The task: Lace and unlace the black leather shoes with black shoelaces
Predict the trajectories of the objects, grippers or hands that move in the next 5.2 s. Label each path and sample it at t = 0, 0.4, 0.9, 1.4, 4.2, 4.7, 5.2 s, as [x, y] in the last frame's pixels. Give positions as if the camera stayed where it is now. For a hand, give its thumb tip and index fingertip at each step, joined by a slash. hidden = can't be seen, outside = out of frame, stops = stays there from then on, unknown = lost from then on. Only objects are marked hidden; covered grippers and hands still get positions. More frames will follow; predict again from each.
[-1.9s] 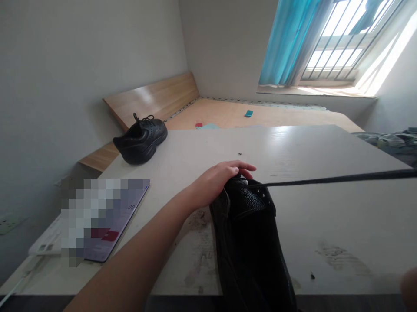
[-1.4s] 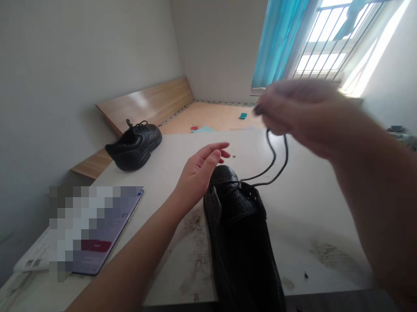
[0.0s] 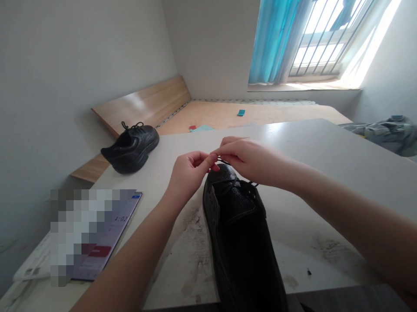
black shoelace: [233, 178] [231, 178] [241, 173] [272, 148] hidden [236, 170] [232, 184]
left hand: [222, 154]/[217, 165] [221, 153]/[218, 161] [203, 139]/[217, 157] [225, 171]/[243, 173] [245, 179]/[252, 162] [171, 121]/[164, 143] [140, 120]/[135, 143]
right hand: [223, 155]/[220, 168] [219, 158]/[204, 145] [214, 142]/[227, 161] unknown

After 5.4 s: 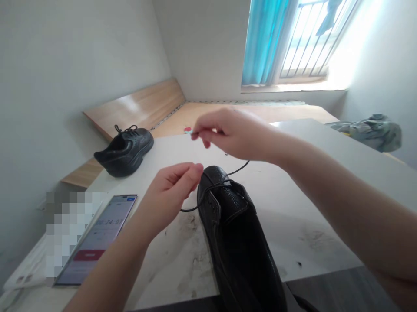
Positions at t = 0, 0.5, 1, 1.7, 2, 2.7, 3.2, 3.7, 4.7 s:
black shoelace: [220, 181] [220, 184] [220, 183] [219, 184] [217, 183] [221, 181] [228, 179] [210, 196] [250, 157]
black leather shoe: [237, 238] [237, 238] [237, 238] [239, 229] [239, 229] [241, 231] [242, 232] [239, 238] [238, 230]
left hand: [203, 164]/[193, 190] [190, 176]/[184, 185] [199, 185]/[189, 199] [205, 196]/[200, 214] [198, 203]/[179, 211] [208, 194]/[199, 210] [225, 214]/[205, 213] [206, 208]/[196, 218] [198, 183]/[201, 200]
right hand: [205, 132]/[197, 143] [247, 192]/[251, 192] [239, 193]/[248, 194] [238, 179]/[231, 191] [239, 189]/[231, 192] [244, 197]/[242, 198] [238, 164]/[234, 169] [221, 200]/[226, 206] [309, 65]/[288, 75]

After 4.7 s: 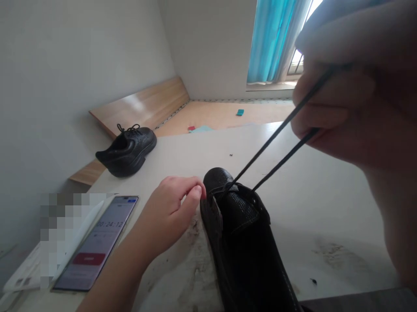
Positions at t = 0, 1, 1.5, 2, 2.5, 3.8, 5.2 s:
black shoelace: [261, 160] [241, 170] [229, 188] [220, 185] [209, 194] hidden [230, 177]
left hand: [201, 187]/[204, 206] [224, 203]/[234, 183] [218, 187]/[216, 181] [205, 182]/[214, 192] [200, 182]/[204, 202] [226, 215]/[226, 224] [233, 217]/[243, 206]
right hand: [340, 49]/[320, 57] [242, 94]/[266, 125] [202, 166]/[213, 177] [208, 163]/[199, 175] [214, 183]/[182, 175] unknown

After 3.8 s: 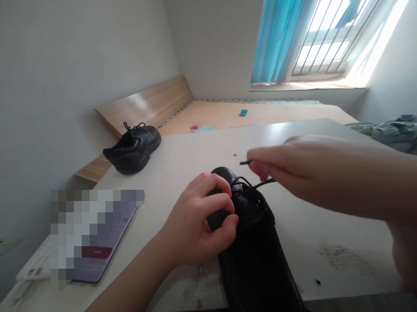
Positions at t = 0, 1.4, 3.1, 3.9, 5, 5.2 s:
black shoelace: hidden [240, 176] [225, 192] [229, 188] [243, 192] [241, 192]
black leather shoe: [251, 241] [252, 246] [248, 239] [247, 235] stops
left hand: [231, 213]/[231, 222] [238, 215]/[248, 205] [125, 147]/[128, 185] [212, 210]/[198, 227] [218, 210]/[213, 233] [217, 211]/[213, 233]

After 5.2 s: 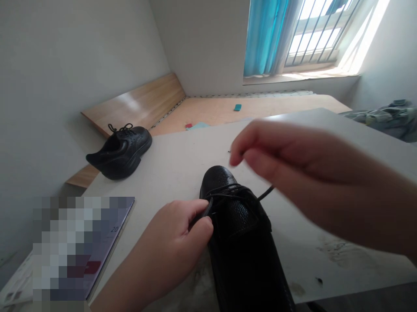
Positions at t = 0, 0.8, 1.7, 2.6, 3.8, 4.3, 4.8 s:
black shoelace: [235, 192] [217, 193] [233, 195] [242, 204] [234, 194] [220, 204] [228, 213]
black leather shoe: [241, 239] [243, 240] [247, 245] [249, 250] [246, 248] stops
left hand: [209, 216]/[206, 239] [214, 217]/[198, 236] [217, 221]/[219, 212] [232, 228]/[241, 206] [233, 220]/[241, 192] [243, 223]/[235, 202] unknown

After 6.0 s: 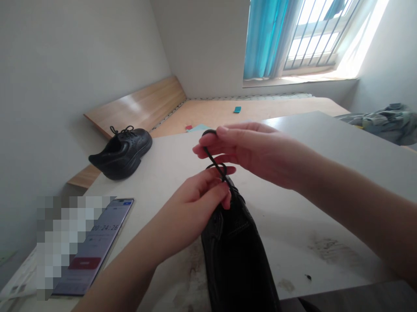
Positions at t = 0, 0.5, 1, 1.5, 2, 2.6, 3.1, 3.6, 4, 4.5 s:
black shoelace: [222, 175] [221, 183] [218, 181] [217, 176] [230, 196] [226, 196] [228, 197] [224, 195] [224, 186] [227, 182]
left hand: [228, 180]/[235, 189] [216, 165]/[221, 182] [209, 175]/[226, 195] [208, 180]/[215, 201] [215, 180]/[196, 205] [218, 209]/[210, 216] [217, 202]/[209, 214] [213, 196]/[201, 222] [210, 179]/[207, 203] [221, 186]/[222, 192]
right hand: [212, 131]/[201, 145] [222, 170]/[239, 181] [224, 188]/[233, 197] [213, 156]/[221, 163] [267, 192]/[277, 203] [236, 200]/[239, 199] [230, 196]/[245, 201] [242, 195]/[255, 200] [235, 171]/[241, 185] [235, 183]/[227, 183]

